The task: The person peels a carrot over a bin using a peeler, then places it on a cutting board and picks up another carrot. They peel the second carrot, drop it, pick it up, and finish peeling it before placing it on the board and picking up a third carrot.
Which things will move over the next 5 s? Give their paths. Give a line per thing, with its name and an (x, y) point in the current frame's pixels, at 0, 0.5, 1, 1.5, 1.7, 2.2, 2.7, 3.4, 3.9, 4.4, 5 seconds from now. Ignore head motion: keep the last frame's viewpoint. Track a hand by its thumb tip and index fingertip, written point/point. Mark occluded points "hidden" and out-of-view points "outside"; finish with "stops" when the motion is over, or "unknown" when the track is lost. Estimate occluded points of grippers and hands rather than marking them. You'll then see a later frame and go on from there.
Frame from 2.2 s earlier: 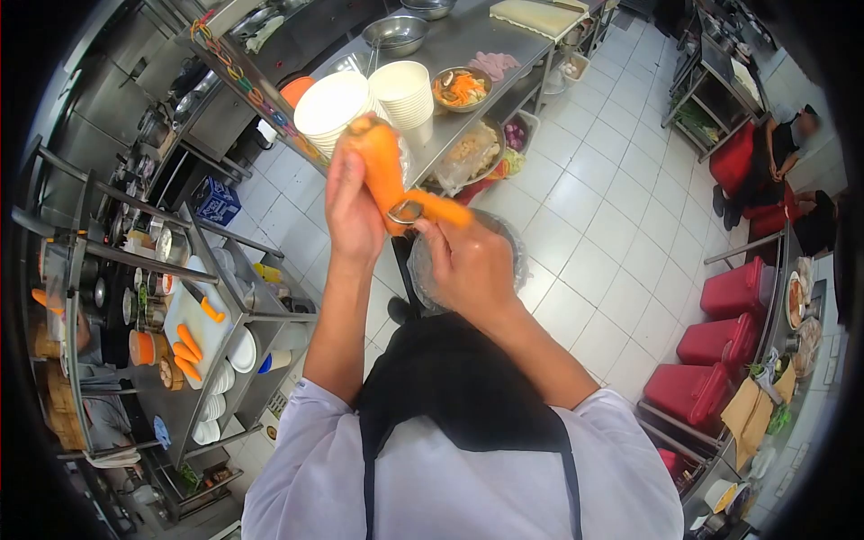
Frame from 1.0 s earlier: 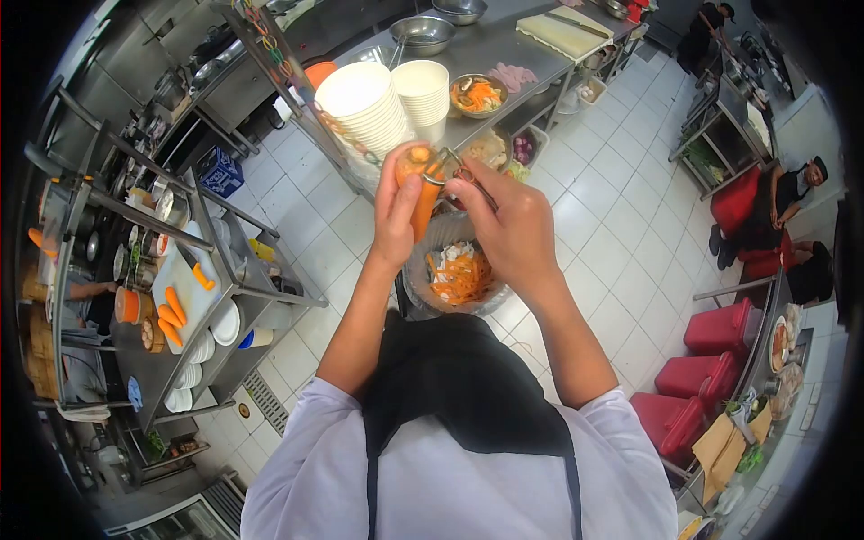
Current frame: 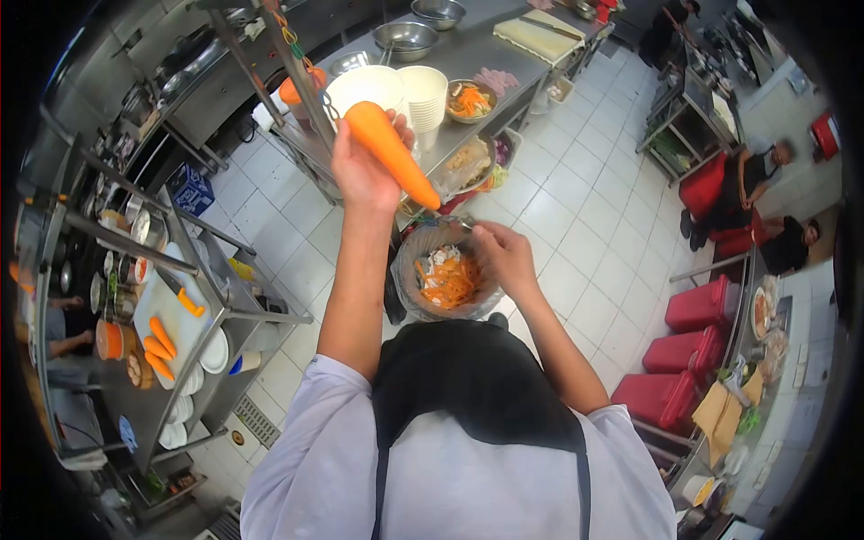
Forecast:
large orange carrot: (390, 153) (397, 155) (430, 184) (446, 190) (446, 191) (385, 152) (408, 164) (434, 175) (405, 164) (387, 164) (438, 182)
metal vegetable peeler: (459, 227) (475, 216) (489, 208) (464, 154) (460, 150) (450, 228) (470, 210) (444, 150) (452, 217) (459, 242) (451, 143)
left hand: (337, 123)/(378, 108) (331, 133)/(362, 114) (382, 148)/(419, 130) (415, 159)/(436, 135) (405, 151)/(428, 131) (320, 124)/(366, 100) (355, 124)/(394, 111) (380, 138)/(405, 115) (353, 134)/(387, 115) (330, 126)/(373, 113) (409, 140)/(428, 128)
right hand: (476, 232)/(478, 229) (481, 239)/(495, 210) (512, 215)/(509, 201) (488, 170)/(493, 149) (482, 170)/(494, 148) (468, 245)/(472, 228) (489, 218)/(483, 214) (465, 164)/(473, 144) (470, 225)/(471, 214) (480, 239)/(481, 241) (478, 156)/(482, 139)

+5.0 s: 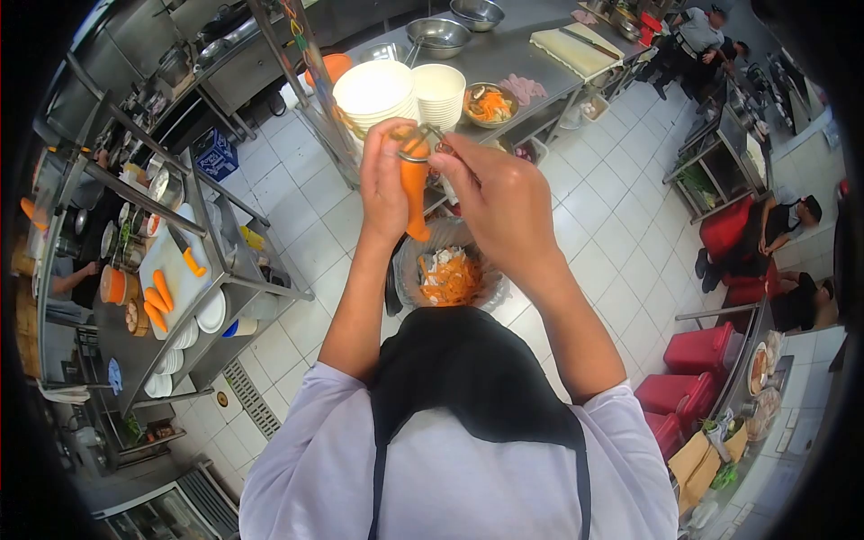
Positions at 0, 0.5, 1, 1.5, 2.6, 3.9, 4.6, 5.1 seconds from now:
large orange carrot: (413, 182) (358, 163) (336, 156) (341, 160) (410, 186) (408, 185) (363, 167) (398, 165)
metal vegetable peeler: (420, 146) (405, 218) (447, 233) (422, 241) (416, 151) (410, 149) (429, 242) (436, 176)
left hand: (389, 139)/(412, 128) (298, 126)/(340, 106) (270, 121)/(315, 97) (270, 127)/(315, 107) (372, 139)/(406, 125) (357, 129)/(395, 117) (298, 126)/(341, 108) (337, 124)/(374, 107)
right hand: (442, 161)/(455, 144) (420, 231)/(430, 209) (464, 244)/(469, 235) (435, 253)/(442, 232) (439, 171)/(455, 169) (431, 167)/(448, 157) (447, 252)/(458, 251) (452, 187)/(457, 182)

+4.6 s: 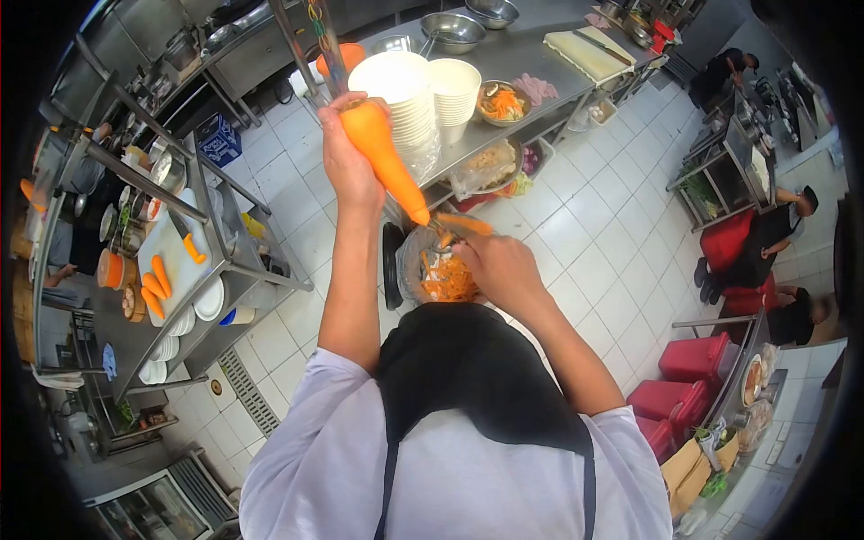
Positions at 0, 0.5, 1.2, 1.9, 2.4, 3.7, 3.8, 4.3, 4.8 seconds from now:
large orange carrot: (382, 158) (418, 159) (422, 157) (405, 170) (431, 183) (404, 162) (423, 169) (445, 191) (388, 150)
metal vegetable peeler: (443, 239) (460, 172) (452, 207) (460, 211) (466, 189) (469, 197) (471, 170) (447, 147) (447, 242)
left hand: (316, 112)/(362, 96) (358, 112)/(396, 98) (363, 116)/(401, 106) (344, 123)/(391, 111) (392, 127)/(425, 121) (346, 109)/(392, 97) (367, 113)/(408, 101) (395, 126)/(429, 119) (316, 105)/(360, 92)
right hand: (461, 249)/(471, 249) (477, 185)/(480, 180) (469, 220)/(485, 227) (457, 222)/(455, 217) (482, 210)/(483, 196) (490, 208)/(488, 208) (493, 187)/(491, 184) (471, 170)/(483, 171) (463, 250)/(466, 244)

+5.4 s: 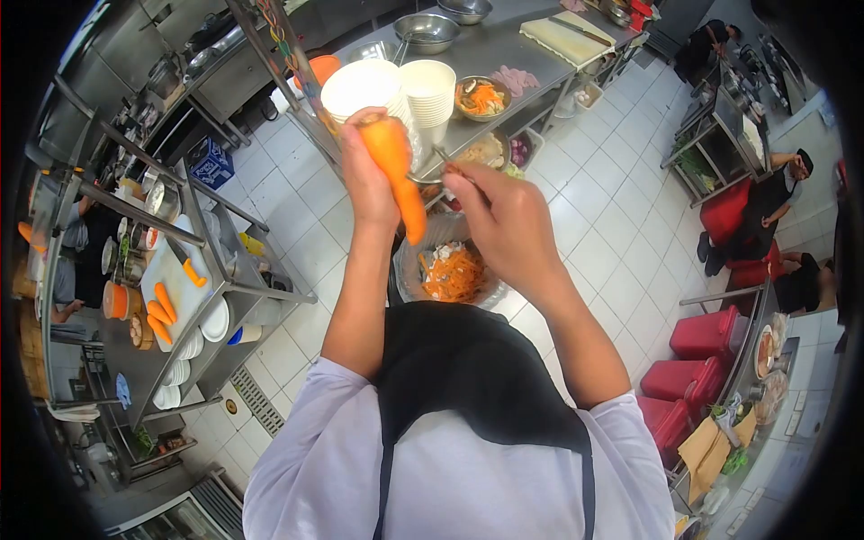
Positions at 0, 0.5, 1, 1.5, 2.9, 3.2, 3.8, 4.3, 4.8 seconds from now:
large orange carrot: (398, 175) (394, 180) (340, 146) (390, 165) (358, 151) (362, 155) (365, 155) (372, 151) (373, 150)
metal vegetable peeler: (433, 167) (394, 147) (417, 237) (453, 184) (451, 215) (425, 209) (435, 203) (453, 204) (450, 208)
left hand: (336, 128)/(380, 114) (334, 132)/(380, 114) (255, 133)/(307, 95) (329, 116)/(380, 104) (276, 127)/(324, 103) (287, 127)/(327, 109) (289, 132)/(329, 120) (318, 124)/(327, 122) (336, 121)/(329, 122)
right hand: (455, 180)/(458, 183) (427, 163)/(440, 172) (434, 246)/(447, 249) (476, 192)/(477, 200) (469, 226)/(475, 227) (445, 224)/(452, 215) (446, 227)/(457, 214) (463, 225)/(474, 218) (456, 226)/(468, 218)

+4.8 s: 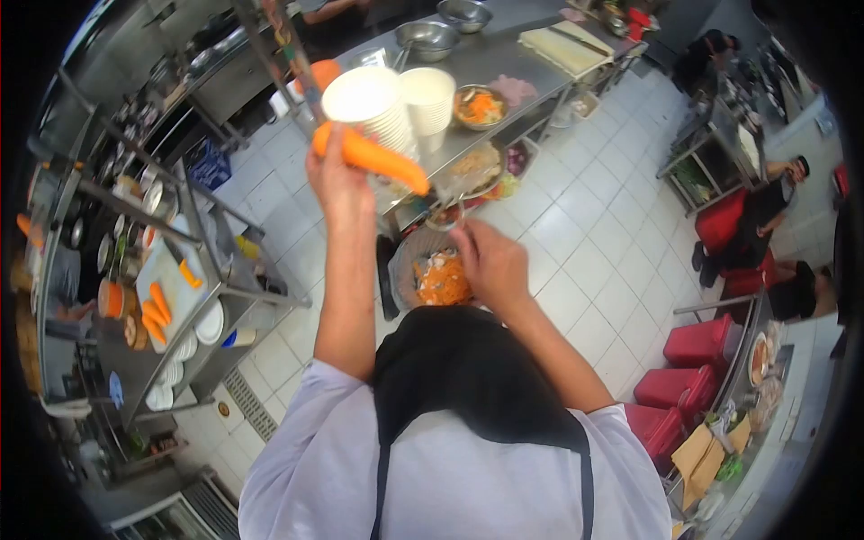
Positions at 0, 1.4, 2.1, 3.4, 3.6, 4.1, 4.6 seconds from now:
large orange carrot: (373, 157) (456, 241) (395, 194) (377, 180) (387, 181) (376, 179) (365, 166)
metal vegetable peeler: (447, 216) (473, 262) (456, 238) (460, 223) (440, 215) (443, 210) (454, 250)
left hand: (337, 127)/(329, 128) (437, 231)/(447, 204) (383, 179)/(405, 181) (352, 149)/(375, 154) (366, 152)/(387, 155) (345, 153)/(367, 145) (332, 145)/(355, 141)
right hand: (453, 234)/(465, 226) (465, 260)/(458, 257) (471, 253)/(474, 250) (477, 237)/(481, 237) (455, 231)/(460, 225) (459, 226)/(465, 226) (462, 255)/(468, 263)

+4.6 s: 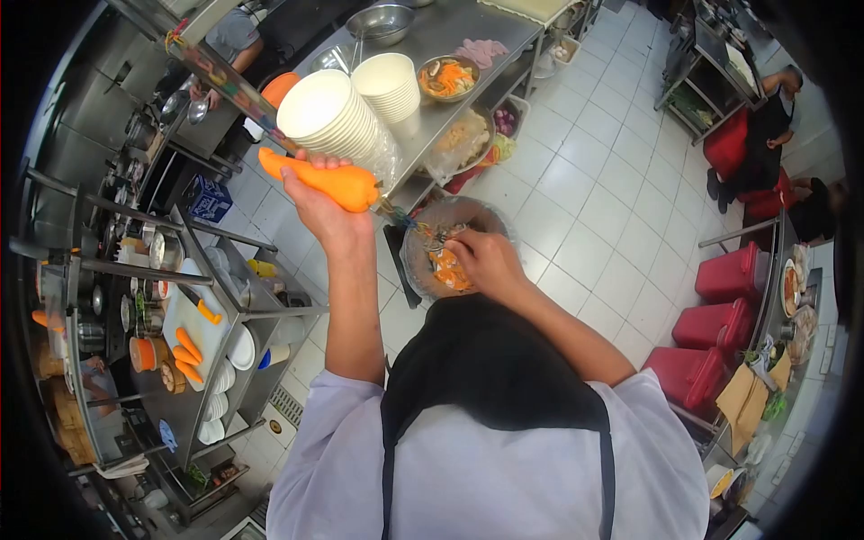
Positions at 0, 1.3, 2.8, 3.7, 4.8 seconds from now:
large orange carrot: (324, 180) (367, 180) (334, 210) (364, 164) (345, 174)
metal vegetable peeler: (441, 238) (461, 217) (482, 211) (472, 201) (431, 196)
left hand: (286, 168)/(307, 157) (330, 156)/(357, 151) (282, 198)/(306, 185) (316, 145)/(344, 140) (301, 154)/(328, 153)
right hand: (450, 242)/(460, 247) (478, 231)/(485, 230) (491, 226)/(493, 226) (485, 214)/(491, 216) (446, 210)/(452, 220)

